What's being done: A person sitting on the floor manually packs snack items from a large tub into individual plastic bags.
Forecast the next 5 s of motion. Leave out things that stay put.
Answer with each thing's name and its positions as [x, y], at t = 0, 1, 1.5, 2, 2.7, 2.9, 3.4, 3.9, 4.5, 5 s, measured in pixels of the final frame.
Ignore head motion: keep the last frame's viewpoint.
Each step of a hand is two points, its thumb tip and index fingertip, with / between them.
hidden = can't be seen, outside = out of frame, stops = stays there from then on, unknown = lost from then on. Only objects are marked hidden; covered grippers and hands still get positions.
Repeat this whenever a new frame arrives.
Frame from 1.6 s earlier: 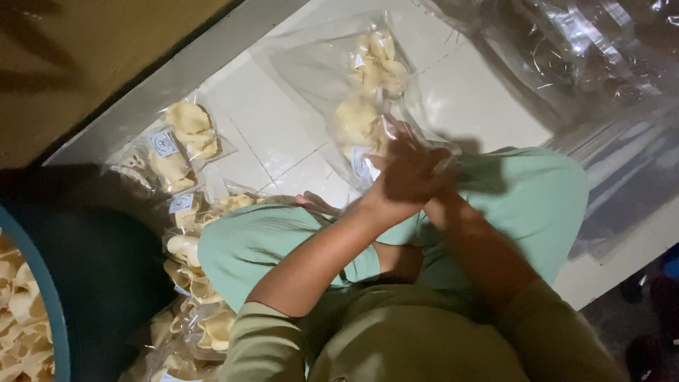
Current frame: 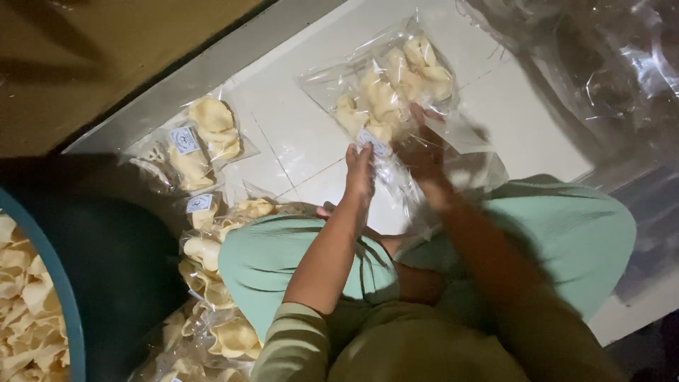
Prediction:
large clear plastic bag: [398, 122] [413, 111] [409, 120] [419, 131] [426, 137] [425, 135] [421, 128] [418, 171] stops
small labelled cracker packets (bunch): [366, 115] [371, 85] [366, 97] [374, 116] [388, 126] [384, 121] [375, 127] stops
small labelled cracker packet: hidden hidden hidden hidden hidden hidden hidden hidden [332, 231] [383, 242]
left hand: [366, 140]/[348, 143] [356, 140]/[360, 155] [350, 145]/[353, 160] [353, 126]/[334, 134] [360, 120]/[330, 122] [347, 117]/[321, 119] [249, 89]/[237, 98] [220, 250]/[206, 225] [323, 231]/[243, 182] [368, 235]/[342, 193]
right hand: [391, 141]/[390, 140] [375, 133]/[379, 99] [392, 113]/[380, 101] [399, 161]/[384, 150] [435, 178]/[421, 169] [420, 178]/[411, 171] [451, 192]/[448, 178] [527, 219]/[521, 202] [432, 233]/[421, 199] [385, 270]/[404, 217]

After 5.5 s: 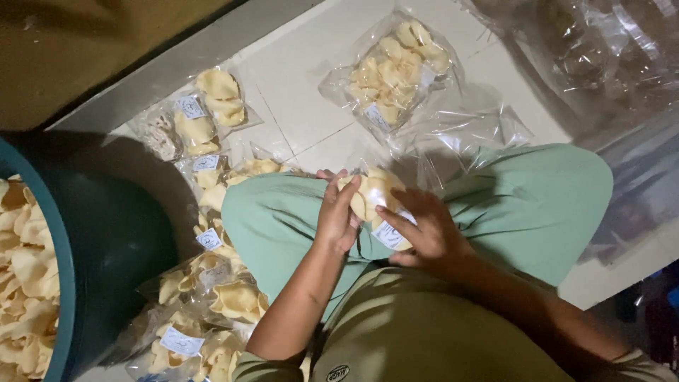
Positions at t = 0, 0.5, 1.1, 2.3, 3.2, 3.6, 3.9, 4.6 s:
large clear plastic bag: [419, 103] [419, 103] [419, 103] [419, 103] [419, 103] [418, 107] [421, 94] [416, 79]
small labelled cracker packet: [380, 204] [382, 235] [424, 186] [411, 159] [424, 196] [498, 217] [507, 208] [503, 142]
small labelled cracker packet: [213, 238] [213, 238] hidden [356, 161] [411, 206] [480, 228] [486, 219] [483, 153]
left hand: [352, 180]/[343, 174] [358, 190]/[361, 188] [224, 195]/[199, 184] [352, 191]/[307, 136] [409, 209]/[383, 171] [348, 106]/[360, 116] [348, 79]/[354, 83] [367, 150]/[372, 127]
right hand: [390, 265]/[378, 209] [411, 243]/[398, 195] [414, 206]/[428, 171] [413, 170]/[424, 145] [425, 216]/[415, 176] [515, 240]/[500, 205] [514, 233]/[500, 188] [508, 185]/[516, 116]

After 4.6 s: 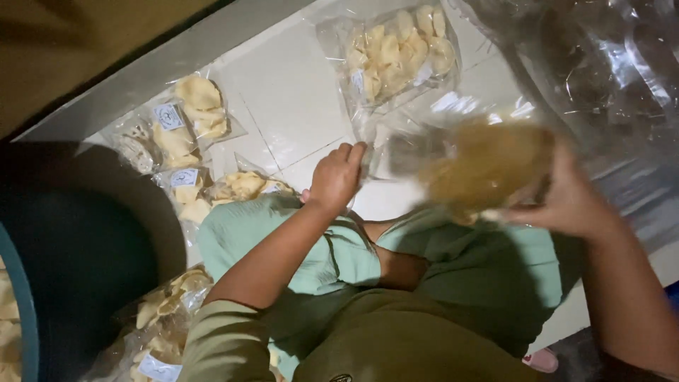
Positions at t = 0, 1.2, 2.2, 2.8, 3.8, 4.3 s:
large clear plastic bag: [405, 98] [401, 101] [390, 102] [380, 105] [383, 108] [385, 112]
small labelled cracker packet: [496, 164] [420, 139] [385, 134] [359, 146] [360, 135] [355, 127]
small labelled cracker packet: [475, 175] [405, 143] [365, 133] [339, 135] stops
left hand: [356, 165]/[361, 142] [374, 154]/[377, 135] [367, 142]/[343, 131] [337, 131]/[315, 141] [347, 129]/[314, 138] [364, 143]/[319, 140]
right hand: [501, 211]/[511, 138] [422, 163]/[435, 124] [371, 163]/[398, 108] [355, 146]/[360, 120] [359, 174]/[372, 139] [364, 151]/[365, 133]

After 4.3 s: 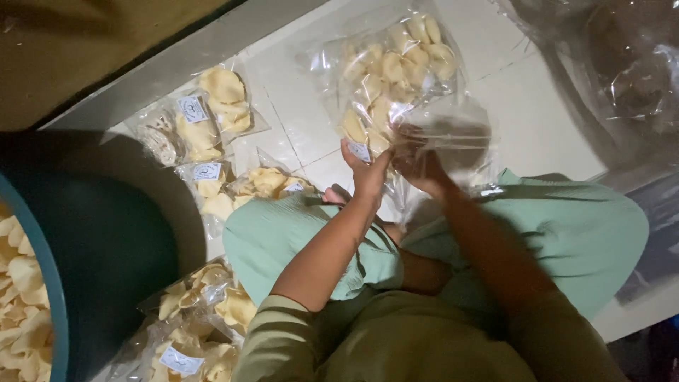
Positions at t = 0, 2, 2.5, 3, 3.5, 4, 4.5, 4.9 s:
large clear plastic bag: [412, 111] [417, 114] [421, 115] [421, 105] [426, 107] [416, 105] stops
small labelled cracker packet: [380, 125] [391, 131] [383, 121] [387, 113] [388, 121] [380, 119] [375, 109] [376, 107]
small labelled cracker packet: [359, 132] [376, 139] [361, 125] [367, 121] [363, 128] [355, 123] [345, 114] [345, 113]
left hand: [389, 141]/[341, 137] [360, 113]/[335, 121] [365, 119]/[336, 127] [361, 109]/[338, 121] [307, 92]/[313, 97] [346, 114]/[335, 138] [360, 118]/[338, 139] [360, 117]/[342, 136]
right hand: [389, 150]/[390, 132] [391, 191]/[397, 169] [391, 152]/[385, 145] [404, 152]/[397, 122] [423, 163]/[407, 133] [387, 157]/[398, 141] [375, 158]/[374, 143] [378, 147]/[376, 131]

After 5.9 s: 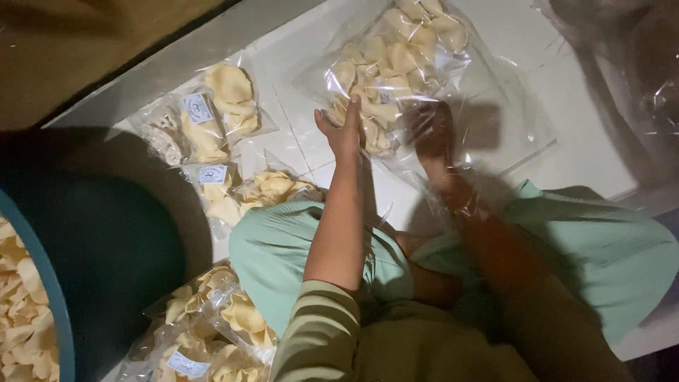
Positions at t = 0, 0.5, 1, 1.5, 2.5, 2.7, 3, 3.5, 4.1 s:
large clear plastic bag: [426, 106] [427, 110] [436, 128] [434, 128] [434, 119] [439, 114] [439, 111] [443, 108] [434, 104]
small labelled cracker packet: [380, 115] [380, 109] [398, 119] [383, 125] stops
small labelled cracker packet: [355, 119] [356, 111] [376, 128] [375, 126] [352, 101] stops
left hand: [355, 97]/[317, 113] [368, 99]/[328, 102] [364, 98]/[331, 103] [362, 99]/[336, 104] [417, 67]/[402, 35] [426, 76]/[408, 44] [435, 83]/[430, 44] [464, 91]/[462, 51] [442, 71]/[427, 21]
right hand: [434, 114]/[429, 102] [403, 119]/[408, 112] [402, 153]/[414, 143] [380, 174]/[387, 168] [466, 111]/[471, 103] [462, 112]/[455, 106] [435, 129]/[452, 96] [492, 102]/[501, 84] [458, 116]/[451, 118]

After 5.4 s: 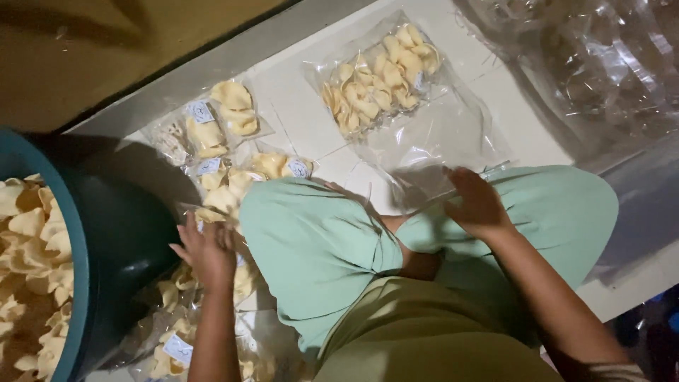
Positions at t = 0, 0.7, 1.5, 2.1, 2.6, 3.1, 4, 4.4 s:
large clear plastic bag: [405, 108] [405, 108] [418, 103] [412, 86] [415, 83] [417, 77] [408, 74] [406, 67]
small labelled cracker packet: hidden [424, 173] [530, 186] [573, 147] [444, 180] [422, 103] [406, 94] [410, 73]
left hand: [228, 232]/[219, 227] [389, 215]/[385, 209] [399, 84]/[387, 66] [414, 192]/[445, 172] [413, 144]/[434, 125] [421, 153]/[437, 133] [427, 155]/[434, 147] [417, 174]/[436, 148]
right hand: [443, 200]/[446, 174] [441, 170]/[434, 161] [543, 183]/[537, 167] [600, 151]/[580, 135] [452, 145]/[435, 167] [444, 100]/[436, 104] [398, 108]/[416, 88] [382, 92]/[414, 59]

